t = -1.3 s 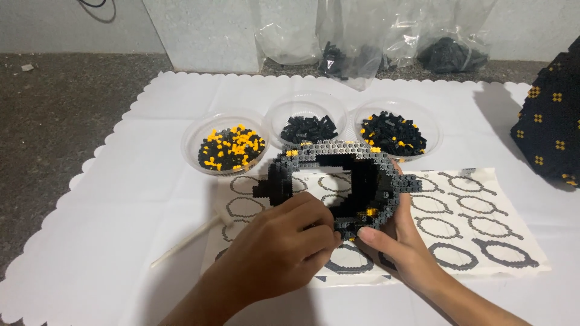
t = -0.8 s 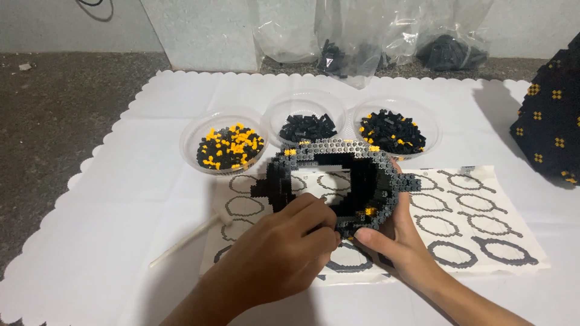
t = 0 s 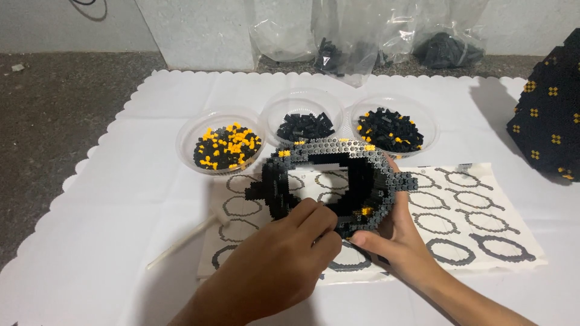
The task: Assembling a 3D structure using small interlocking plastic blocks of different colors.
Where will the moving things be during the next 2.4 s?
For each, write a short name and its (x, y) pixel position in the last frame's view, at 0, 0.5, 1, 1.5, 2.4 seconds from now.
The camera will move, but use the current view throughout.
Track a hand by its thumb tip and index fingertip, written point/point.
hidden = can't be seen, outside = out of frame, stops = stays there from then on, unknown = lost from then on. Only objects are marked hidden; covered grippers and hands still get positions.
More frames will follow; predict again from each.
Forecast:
left hand: (313, 242)/(317, 256) (326, 239)/(319, 250) (325, 235)/(318, 246) (311, 240)/(316, 252) (343, 237)/(337, 238)
right hand: (354, 229)/(364, 184) (346, 237)/(373, 199) (348, 232)/(374, 198) (332, 229)/(361, 207) (345, 229)/(370, 176)

